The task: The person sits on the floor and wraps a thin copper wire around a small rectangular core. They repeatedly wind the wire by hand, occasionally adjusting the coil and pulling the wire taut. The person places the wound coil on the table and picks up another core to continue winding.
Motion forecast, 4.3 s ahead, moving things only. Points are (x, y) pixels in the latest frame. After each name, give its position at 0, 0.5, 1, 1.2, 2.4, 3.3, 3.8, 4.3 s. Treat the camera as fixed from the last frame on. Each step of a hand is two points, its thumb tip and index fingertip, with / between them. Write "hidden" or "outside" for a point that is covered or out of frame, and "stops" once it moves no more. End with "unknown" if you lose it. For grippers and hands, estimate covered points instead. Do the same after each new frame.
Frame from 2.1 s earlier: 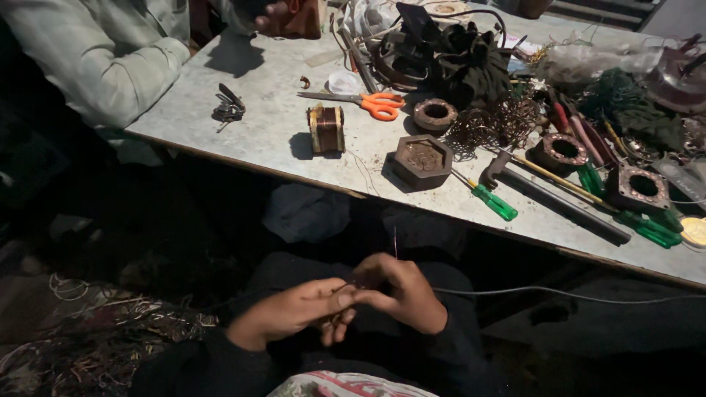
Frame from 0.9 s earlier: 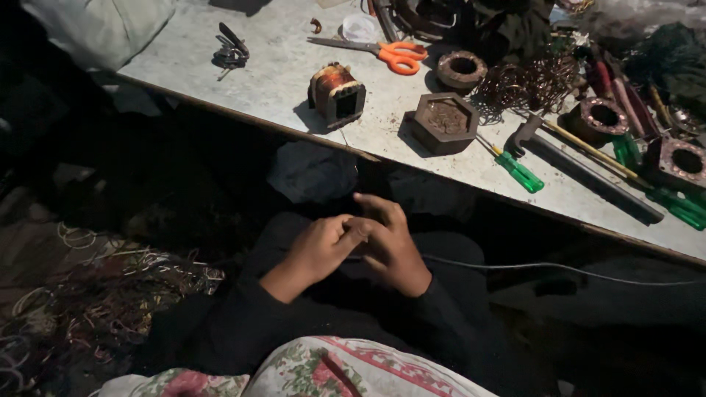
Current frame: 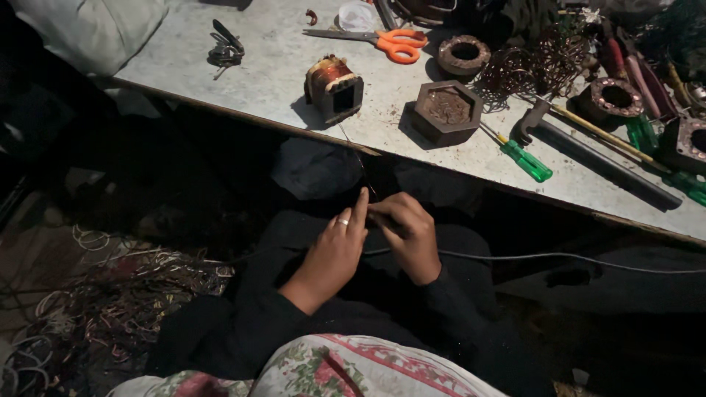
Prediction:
rectangular bobbin with copper winding: (333, 89) (333, 89) (333, 89) (333, 89) (374, 120) (307, 197) (337, 302) (267, 259)
small bundle of thin copper wire: (371, 211) (358, 199) (366, 207) (366, 210) (443, 181) (399, 254) (453, 214) (363, 259)
left hand: (367, 232)/(362, 190) (352, 211)/(365, 205) (361, 217)/(377, 208) (359, 223)/(374, 212) (374, 143)/(361, 114) (299, 206)/(291, 190) (323, 293)/(336, 278) (265, 250)/(273, 215)
right hand: (376, 217)/(374, 204) (370, 223)/(372, 180) (360, 235)/(360, 182) (362, 223)/(354, 197) (458, 176)/(446, 161) (393, 273)/(382, 259) (484, 174)/(464, 172) (359, 267)/(365, 263)

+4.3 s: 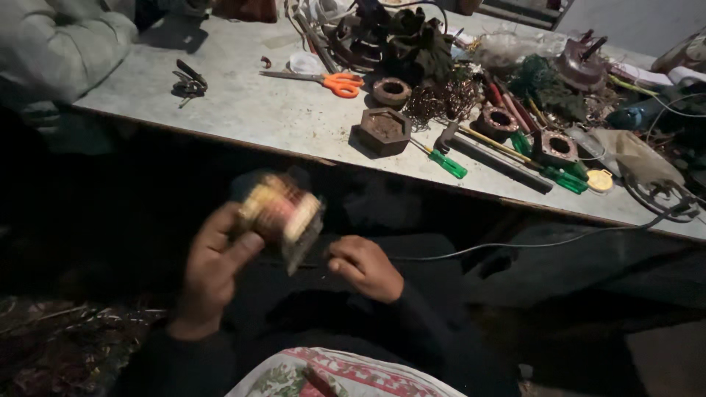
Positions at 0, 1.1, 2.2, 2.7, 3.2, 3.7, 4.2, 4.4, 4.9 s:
rectangular bobbin with copper winding: (282, 217) (309, 244) (202, 187) (293, 216) (333, 284) (263, 253) (156, 196) (175, 194) (193, 174)
small bundle of thin copper wire: (332, 257) (345, 238) (325, 271) (436, 199) (446, 214) (382, 212) (331, 278) (347, 264) (365, 319)
left hand: (254, 241)/(259, 212) (301, 245)/(312, 238) (187, 208)/(184, 186) (287, 222)/(291, 212) (340, 281)/(333, 270) (221, 242)/(246, 231) (110, 212)/(120, 186) (133, 204)/(143, 180) (183, 182)/(179, 168)
right hand: (329, 262)/(333, 261) (363, 220)/(351, 233) (322, 286)/(328, 270) (453, 202)/(438, 210) (474, 186)/(450, 197) (369, 206)/(382, 188) (328, 291)/(334, 285) (347, 265)/(353, 272) (371, 342)/(366, 329)

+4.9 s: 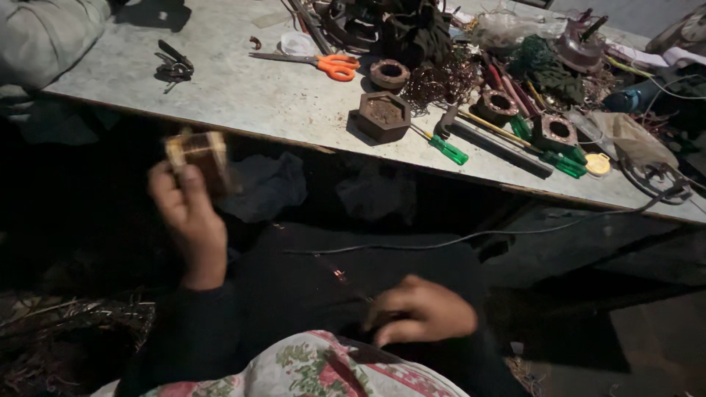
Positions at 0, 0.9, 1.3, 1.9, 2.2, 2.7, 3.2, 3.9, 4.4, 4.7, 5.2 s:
rectangular bobbin with copper winding: (201, 163) (389, 267) (307, 195) (309, 209) (352, 253) (267, 205) (341, 230) (359, 218) (256, 166) (281, 191) (330, 222)
small bundle of thin copper wire: (377, 313) (665, 297) (396, 252) (488, 230) (445, 222) (332, 265) (371, 261) (473, 249) (379, 269) (425, 231) (440, 198)
left hand: (187, 171)/(181, 156) (389, 261)/(388, 256) (277, 183)/(288, 179) (289, 204)/(299, 199) (342, 246)/(346, 239) (249, 202)/(259, 191) (328, 220)/(336, 218) (328, 212)/(348, 211) (242, 177)/(243, 165) (273, 197)/(272, 187) (321, 228)/(322, 220)
right hand: (385, 337)/(378, 323) (700, 309)/(683, 288) (388, 252)/(398, 245) (531, 226)/(500, 231) (472, 199)/(451, 207) (334, 283)/(342, 271) (385, 256)/(379, 267) (481, 235)/(473, 235) (371, 289)/(381, 283) (424, 244)/(427, 250) (456, 182)/(446, 193)

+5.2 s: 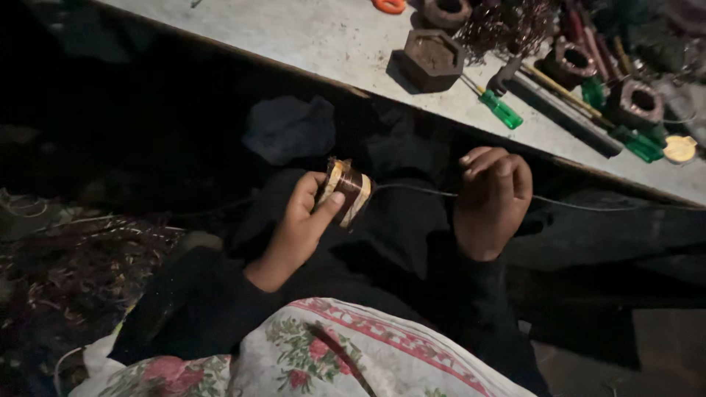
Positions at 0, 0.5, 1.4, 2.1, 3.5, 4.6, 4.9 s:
rectangular bobbin with copper winding: (346, 193) (361, 218) (315, 140) (370, 225) (329, 60) stops
small bundle of thin copper wire: (481, 182) (551, 193) (639, 290) (585, 267) (405, 188) (356, 191) (350, 187)
left hand: (337, 195)/(340, 187) (348, 207)/(358, 204) (309, 150)/(309, 129) (369, 223)/(366, 214) (389, 216)/(409, 173) (364, 204)/(365, 183) (360, 190)/(356, 181)
right hand: (505, 165)/(489, 176) (607, 183)/(581, 184) (685, 300)/(649, 297) (651, 273)/(614, 271) (442, 198)/(423, 200) (368, 213)/(376, 185) (369, 213)/(378, 184)

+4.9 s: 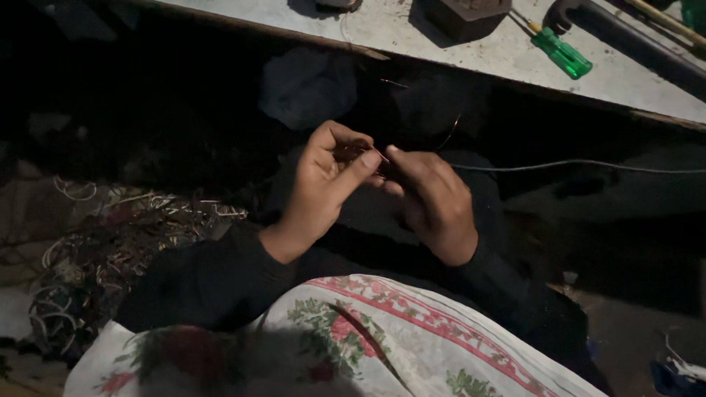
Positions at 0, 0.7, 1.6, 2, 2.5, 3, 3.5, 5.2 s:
small bundle of thin copper wire: (360, 153) (366, 194) (362, 210) (368, 211) (352, 206) (355, 194) (361, 181) (416, 110)
left hand: (373, 155)/(368, 144) (363, 199)/(383, 181) (360, 210)/(343, 234) (363, 218)/(346, 224) (349, 189)/(359, 218) (343, 201)/(349, 195) (370, 198)/(371, 165) (411, 121)/(428, 125)
right hand: (386, 181)/(392, 147) (389, 225)/(394, 172) (385, 220)/(365, 182) (375, 225)/(369, 204) (390, 211)/(374, 181) (385, 210)/(380, 189) (397, 188)/(384, 185) unknown

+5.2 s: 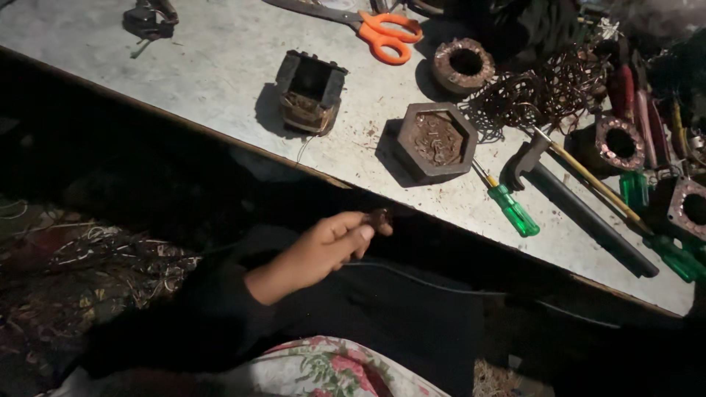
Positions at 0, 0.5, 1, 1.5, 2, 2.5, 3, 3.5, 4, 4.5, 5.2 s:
small bundle of thin copper wire: (377, 218) (377, 202) (403, 200) (371, 203) (344, 205) (337, 206) (326, 202) (326, 209) (344, 215) (321, 164) (297, 205)
dark gray rectangular slab: hidden hidden (502, 217) (439, 231) (512, 216) (485, 238) (480, 239) (700, 251) outside outside outside
left hand: (369, 231)/(387, 232) (364, 220)/(384, 198) (378, 230)/(399, 191) (388, 268)/(434, 238) (332, 229)/(357, 204) (316, 223)/(341, 202) (311, 217)/(329, 200) (302, 223)/(329, 195) (340, 227)/(355, 203) (312, 190)/(342, 187) (261, 229)/(273, 219)

